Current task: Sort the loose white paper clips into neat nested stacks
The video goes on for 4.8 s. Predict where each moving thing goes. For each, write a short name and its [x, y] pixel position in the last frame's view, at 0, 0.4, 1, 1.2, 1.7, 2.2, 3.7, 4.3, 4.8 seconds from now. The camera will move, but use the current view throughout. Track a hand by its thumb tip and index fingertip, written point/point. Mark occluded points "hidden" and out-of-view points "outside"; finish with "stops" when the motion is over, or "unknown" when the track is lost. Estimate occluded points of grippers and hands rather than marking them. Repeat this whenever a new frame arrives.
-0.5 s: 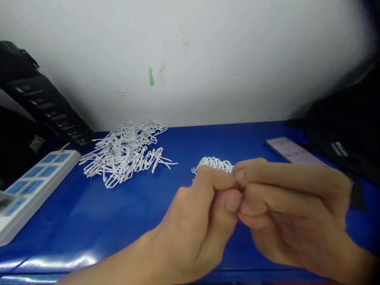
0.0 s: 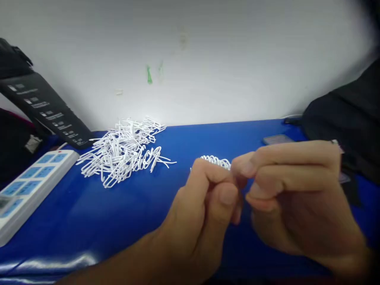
left hand: [237, 192]/[237, 205] [227, 188]/[232, 199] [231, 193]/[229, 198] [234, 194]/[230, 199] [240, 201]/[236, 206] [224, 187]/[221, 190] [226, 179]/[222, 183] [222, 176]/[218, 184] [226, 176]/[223, 185]
right hand: [243, 193]/[245, 196] [230, 200]/[237, 202] [235, 198]/[237, 199] [233, 200]/[235, 205] [233, 198]/[233, 206] [227, 190]/[231, 195] [229, 184]/[232, 193] [232, 175]/[239, 185] [227, 181]/[234, 192]

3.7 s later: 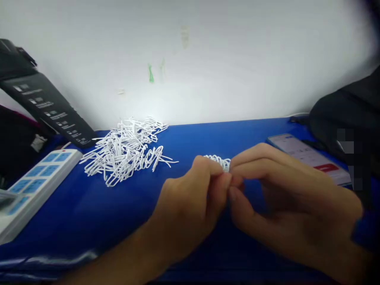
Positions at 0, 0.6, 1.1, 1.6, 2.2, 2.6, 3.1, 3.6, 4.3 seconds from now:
left hand: [226, 180]/[222, 184] [221, 177]/[217, 185] [225, 177]/[223, 186] [226, 178]/[225, 187] [226, 178]/[226, 188] stops
right hand: [229, 185]/[231, 195] [232, 176]/[238, 186] [227, 182]/[233, 193] [229, 182]/[235, 193] [227, 182]/[237, 195] [228, 182]/[231, 193] [227, 183]/[233, 193] [231, 182]/[236, 191] [230, 183]/[236, 193]

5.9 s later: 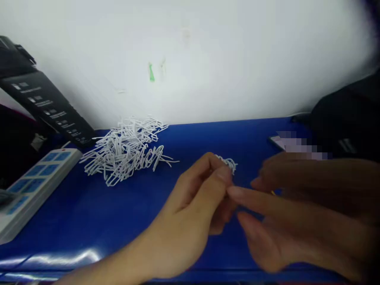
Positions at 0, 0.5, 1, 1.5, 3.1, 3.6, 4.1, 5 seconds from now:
left hand: [242, 165]/[226, 194] [242, 165]/[226, 195] [245, 176]/[229, 201] [248, 180]/[231, 201] [247, 180]/[233, 201] [247, 178]/[233, 200] [249, 181]/[234, 202] [244, 190]/[239, 204]

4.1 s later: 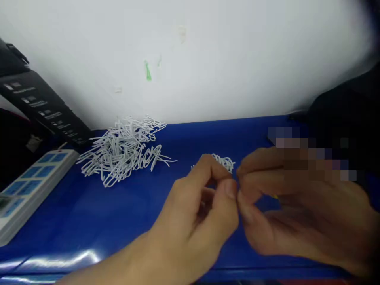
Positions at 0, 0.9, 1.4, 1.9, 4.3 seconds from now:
left hand: [246, 180]/[231, 202] [241, 190]/[237, 205] [231, 189]/[228, 203] [231, 179]/[234, 200] [236, 178]/[236, 201]
right hand: [236, 186]/[241, 207] [239, 194]/[237, 207] [238, 180]/[245, 193] unknown

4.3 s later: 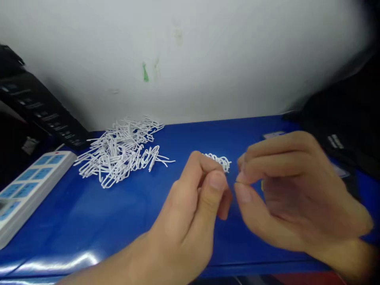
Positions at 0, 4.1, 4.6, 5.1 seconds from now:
nested stack of white paper clips: [214, 162] [208, 166] [217, 120] [222, 118]

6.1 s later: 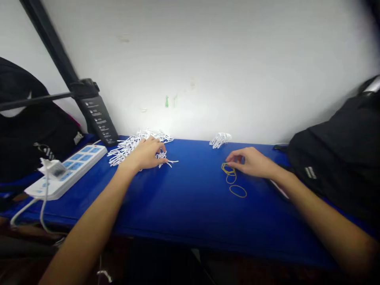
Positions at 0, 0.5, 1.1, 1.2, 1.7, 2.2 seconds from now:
small bunch of white paper clips: [164, 158] [168, 156] [179, 143] [175, 137] [162, 140] [178, 152]
small cluster of white paper clips: hidden hidden [177, 158] [177, 158] [176, 158] [202, 162]
left hand: [168, 159]/[165, 154] [169, 152]/[166, 153] [183, 142]/[175, 145] [180, 137]/[170, 139] [170, 144]/[166, 135] [184, 152]/[178, 143]
right hand: [228, 164]/[228, 165] [229, 158]/[225, 156] [222, 165]/[217, 163] [218, 166]/[212, 162] [174, 154]/[175, 151] [205, 157]/[206, 158]

